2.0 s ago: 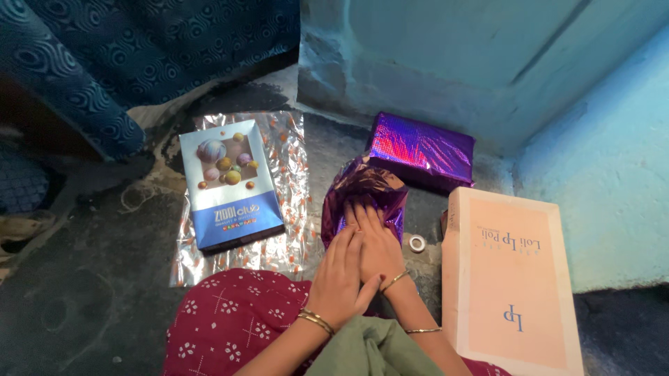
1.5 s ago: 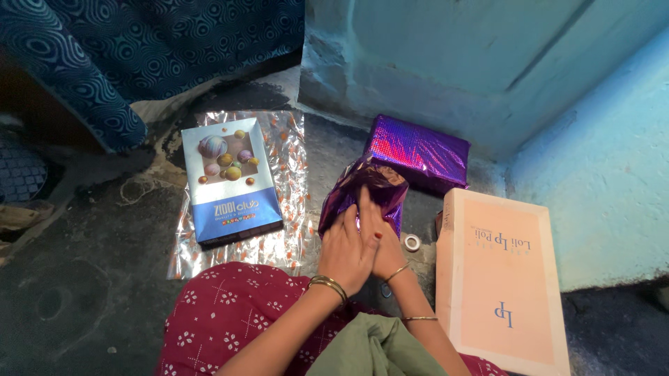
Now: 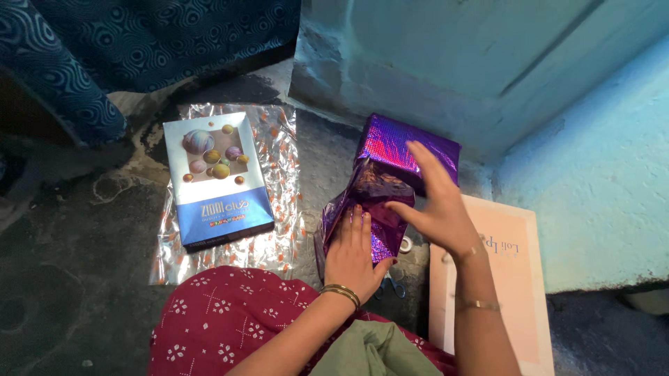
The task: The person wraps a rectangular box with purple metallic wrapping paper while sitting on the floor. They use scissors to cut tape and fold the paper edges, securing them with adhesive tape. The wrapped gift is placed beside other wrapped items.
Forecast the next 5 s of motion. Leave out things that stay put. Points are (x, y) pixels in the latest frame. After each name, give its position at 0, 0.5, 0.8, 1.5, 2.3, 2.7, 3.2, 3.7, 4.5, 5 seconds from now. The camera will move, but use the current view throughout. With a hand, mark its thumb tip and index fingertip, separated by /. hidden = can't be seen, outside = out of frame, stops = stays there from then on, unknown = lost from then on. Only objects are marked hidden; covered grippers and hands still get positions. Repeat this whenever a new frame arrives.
small box in purple metallic wrapping paper: (366, 216) (365, 220) (365, 223) (364, 230) (368, 232) (368, 233) (369, 233) (372, 235) (376, 235) (379, 237)
left hand: (392, 258)/(361, 212) (393, 259)/(363, 217) (393, 258)/(361, 214) (385, 261)/(365, 227) (358, 273)/(365, 258) (356, 270)/(362, 258) (348, 266)/(347, 255) (343, 237)/(346, 227) (356, 246)/(347, 236) (361, 232)/(365, 226)
right hand: (392, 203)/(413, 146) (365, 181)/(342, 136) (376, 182)/(372, 179) (382, 242)/(374, 229) (384, 271)/(383, 261) (387, 280)/(382, 259) (373, 290)/(374, 258) (371, 293)/(373, 262) stops

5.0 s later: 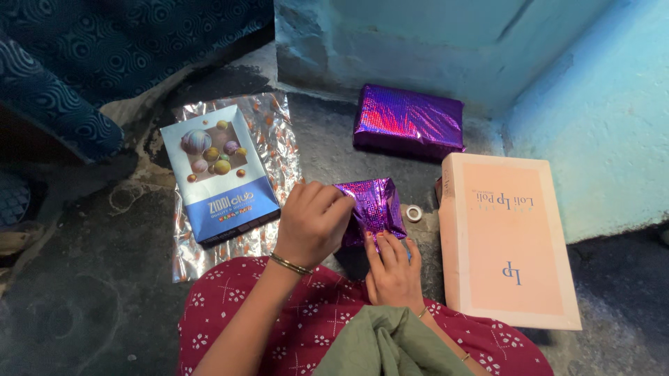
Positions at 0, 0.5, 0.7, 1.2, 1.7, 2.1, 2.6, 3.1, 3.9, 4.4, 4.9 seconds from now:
small box in purple metallic wrapping paper: (369, 211) (368, 212) (369, 212) (367, 214) (365, 213) (365, 210) (371, 226) (371, 223) (366, 193) (365, 188) (362, 189)
left hand: (347, 208)/(349, 202) (359, 224)/(356, 223) (341, 214)/(342, 199) (305, 185)/(307, 178) (338, 226)/(340, 215) (341, 220)/(332, 200) (351, 209)/(351, 200) (345, 197)/(340, 177) (326, 185)/(304, 166) (340, 197)/(312, 178) (328, 194)/(317, 178)
right hand: (371, 270)/(369, 234) (370, 271)/(370, 243) (370, 271)/(370, 244) (370, 272)/(370, 242) (368, 271)/(370, 246) (367, 270)/(370, 240) (371, 266)/(377, 232) (401, 219)/(401, 202) (337, 215)/(344, 187) (344, 209)/(346, 179) (341, 201)/(345, 172)

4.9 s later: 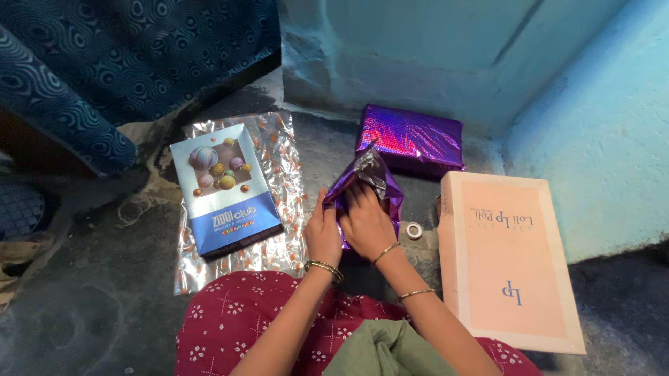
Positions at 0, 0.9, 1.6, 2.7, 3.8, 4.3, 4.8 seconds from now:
small box in purple metallic wrapping paper: (364, 203) (365, 205) (367, 209) (375, 207) (368, 216) (380, 216) (376, 217)
left hand: (330, 207)/(320, 191) (348, 238)/(306, 199) (362, 243)/(335, 208) (350, 242)/(342, 213) (351, 209)/(361, 196) (352, 220)/(371, 191) (358, 217)/(368, 194)
right hand: (342, 213)/(347, 186) (358, 207)/(360, 178) (374, 190)/(377, 169) (306, 216)/(332, 183) (402, 176)/(381, 163) (392, 215)/(398, 202) (439, 158)/(435, 145)

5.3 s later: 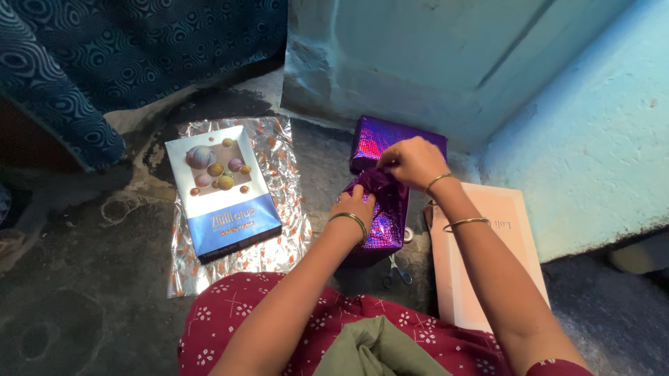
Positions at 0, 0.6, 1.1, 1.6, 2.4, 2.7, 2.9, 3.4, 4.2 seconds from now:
left hand: (363, 217)/(370, 196) (365, 216)/(373, 196) (364, 218)/(374, 193) (359, 215)/(373, 192) (362, 235)/(361, 210) (362, 238)/(361, 212) (363, 237)/(362, 219) (363, 233)/(357, 227) (358, 236)/(362, 210)
right hand: (395, 170)/(383, 164) (377, 171)/(389, 162) (397, 142)/(406, 139) (386, 178)/(378, 163) (402, 207)/(381, 191) (385, 189)/(381, 161) (363, 191)/(347, 182) (362, 194)/(360, 194) (376, 220)/(376, 217)

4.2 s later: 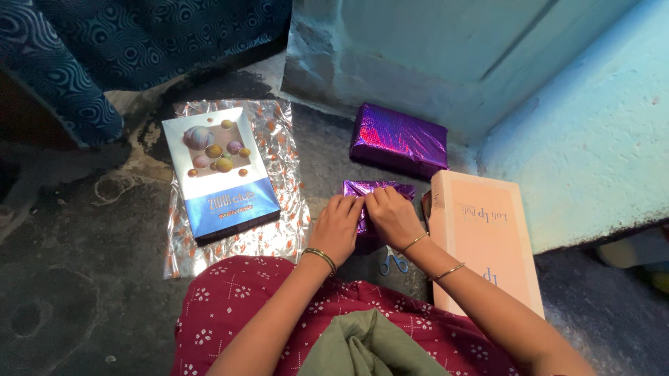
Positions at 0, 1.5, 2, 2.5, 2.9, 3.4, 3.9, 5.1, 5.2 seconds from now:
small box in purple metallic wrapping paper: (372, 211) (382, 212) stops
left hand: (355, 223)/(360, 198) (379, 210)/(371, 198) (378, 211)/(369, 198) (377, 212)/(370, 197) (375, 211)/(384, 198) (378, 211)/(377, 191) (383, 215)/(381, 196) (388, 226)/(393, 202) (388, 226)/(394, 202)
right hand: (374, 207)/(374, 204) (408, 219)/(418, 196) (399, 208)/(415, 190) (457, 191)/(457, 187) (405, 198)/(413, 191) (361, 218)/(388, 189) (382, 239)/(402, 211) (420, 206)/(412, 201) (420, 204)/(409, 201)

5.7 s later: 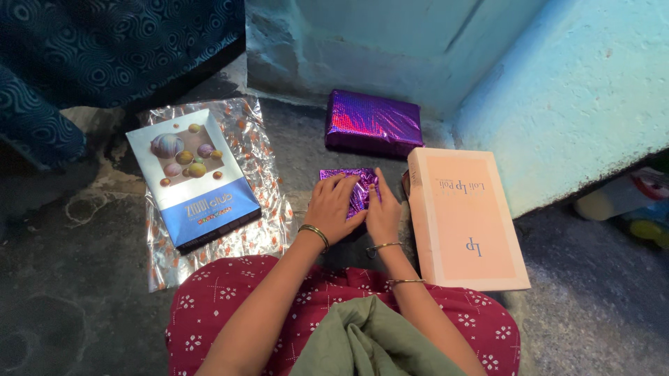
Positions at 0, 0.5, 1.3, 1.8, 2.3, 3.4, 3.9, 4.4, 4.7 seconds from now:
small box in purple metallic wrapping paper: (353, 195) (350, 194) (358, 190) (363, 185) (363, 181) (362, 177) (368, 176) (366, 182) (361, 181)
left hand: (364, 212)/(355, 177) (347, 204)/(344, 162) (323, 181)/(320, 159) (358, 204)/(357, 183) (358, 205)/(356, 178) (345, 201)/(347, 172) (349, 200)/(350, 174) (351, 201)/(356, 186) (356, 199)/(356, 181)
right hand: (372, 188)/(379, 173) (354, 197)/(366, 175) (419, 190)/(436, 165) (366, 189)/(378, 169) (428, 142)/(433, 130) (360, 200)/(356, 174) (353, 192)/(360, 175) (416, 171)/(414, 156) (365, 203)/(387, 191)

